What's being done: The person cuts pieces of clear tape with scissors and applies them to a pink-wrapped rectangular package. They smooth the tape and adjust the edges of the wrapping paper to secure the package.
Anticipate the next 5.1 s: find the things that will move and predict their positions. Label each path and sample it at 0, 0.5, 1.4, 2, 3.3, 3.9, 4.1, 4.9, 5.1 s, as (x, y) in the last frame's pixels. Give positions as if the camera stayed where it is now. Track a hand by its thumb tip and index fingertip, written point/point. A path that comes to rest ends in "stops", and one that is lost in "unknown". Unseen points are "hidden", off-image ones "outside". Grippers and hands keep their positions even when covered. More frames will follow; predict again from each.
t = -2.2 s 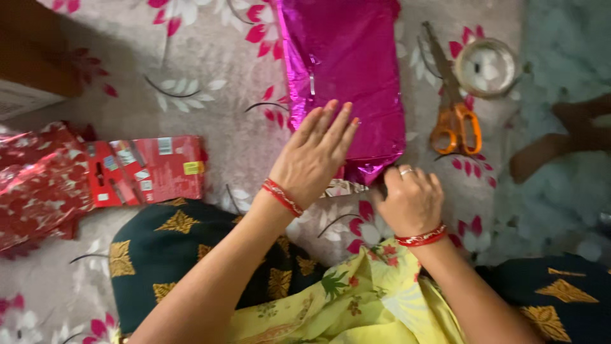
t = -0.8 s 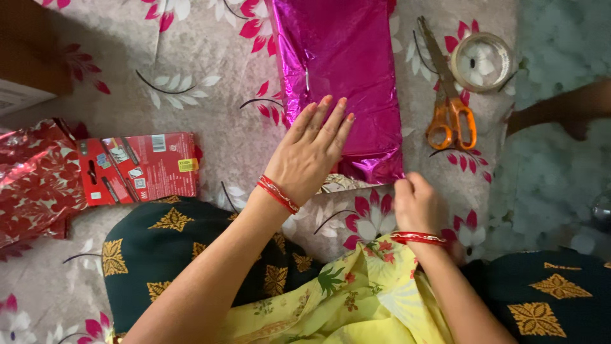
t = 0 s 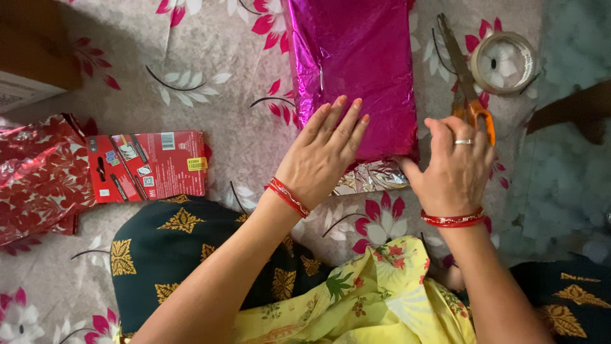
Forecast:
pink foil-wrapped package: (354, 72) (352, 73) (362, 67) (368, 65) (367, 59) stops
left hand: (346, 153)/(363, 112) (346, 153)/(363, 113) (332, 144)/(328, 92) (326, 175)/(288, 143) (317, 189)/(314, 188) (320, 175)/(333, 159) (316, 175)/(331, 164) (316, 167)/(306, 164) (322, 167)/(316, 167)
right hand: (402, 160)/(430, 124) (371, 163)/(394, 113) (342, 162)/(350, 107) (351, 157)/(351, 110) (357, 146)/(352, 108) (351, 155)/(351, 109) (349, 150)/(351, 109) (351, 160)/(353, 113) (350, 162)/(353, 113)

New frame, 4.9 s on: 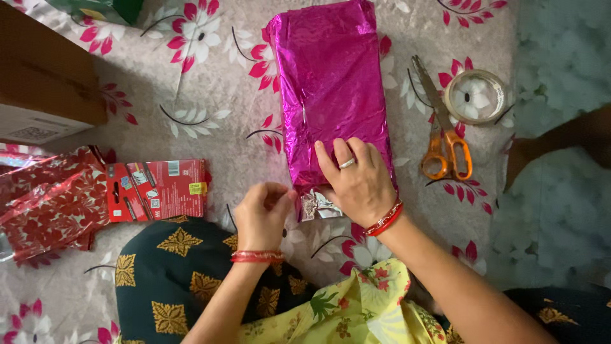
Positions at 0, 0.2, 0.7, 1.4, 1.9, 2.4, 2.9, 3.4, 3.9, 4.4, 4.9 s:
left hand: (293, 193)/(284, 190) (301, 193)/(298, 193) (316, 198)/(316, 192) (320, 212)/(312, 200) (296, 191)/(289, 188) (305, 200)/(302, 194) (305, 205)/(300, 193) (311, 185)/(288, 133) (313, 173)/(341, 144) (309, 171)/(330, 134) (310, 207)/(310, 146)
right hand: (325, 187)/(319, 145) (324, 188)/(319, 144) (326, 188)/(320, 144) (317, 193)/(320, 140) (323, 190)/(319, 140) (323, 196)/(322, 142) (327, 196)/(321, 144) (335, 193)/(319, 146) (410, 156)/(416, 137) (351, 186)/(353, 170) (334, 181)/(331, 170)

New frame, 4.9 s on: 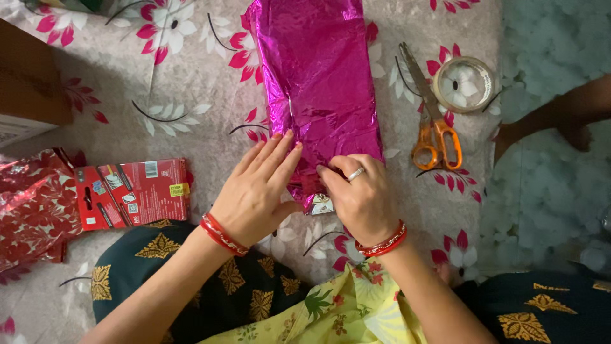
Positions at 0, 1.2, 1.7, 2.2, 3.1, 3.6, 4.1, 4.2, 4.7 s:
left hand: (301, 207)/(298, 142) (299, 185)/(323, 151) (299, 184)/(324, 149) (303, 184)/(325, 149) (304, 186)/(326, 150) (303, 190)/(328, 159) (304, 195)/(331, 164) stops
right hand: (325, 178)/(322, 167) (375, 176)/(397, 155) (368, 184)/(384, 183) (372, 179)/(385, 185) (358, 208)/(361, 204) (372, 218)/(368, 205) (381, 216)/(374, 203) (378, 217)/(372, 205) (372, 214)/(366, 205)

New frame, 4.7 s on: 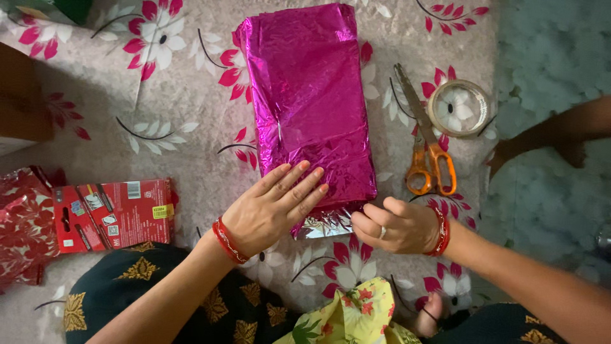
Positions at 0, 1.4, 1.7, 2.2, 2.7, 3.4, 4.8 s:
left hand: (296, 213)/(325, 182) (289, 247)/(285, 238) (289, 247)/(291, 231) (286, 232)/(295, 215) (287, 226)/(292, 213) (285, 233)/(294, 220) (289, 220)/(314, 197)
right hand: (363, 232)/(356, 223) (369, 216)/(364, 207) (367, 216)/(363, 207) (366, 213)/(364, 207) (362, 208)/(366, 203) (367, 210)/(367, 205) (359, 198)/(361, 193)

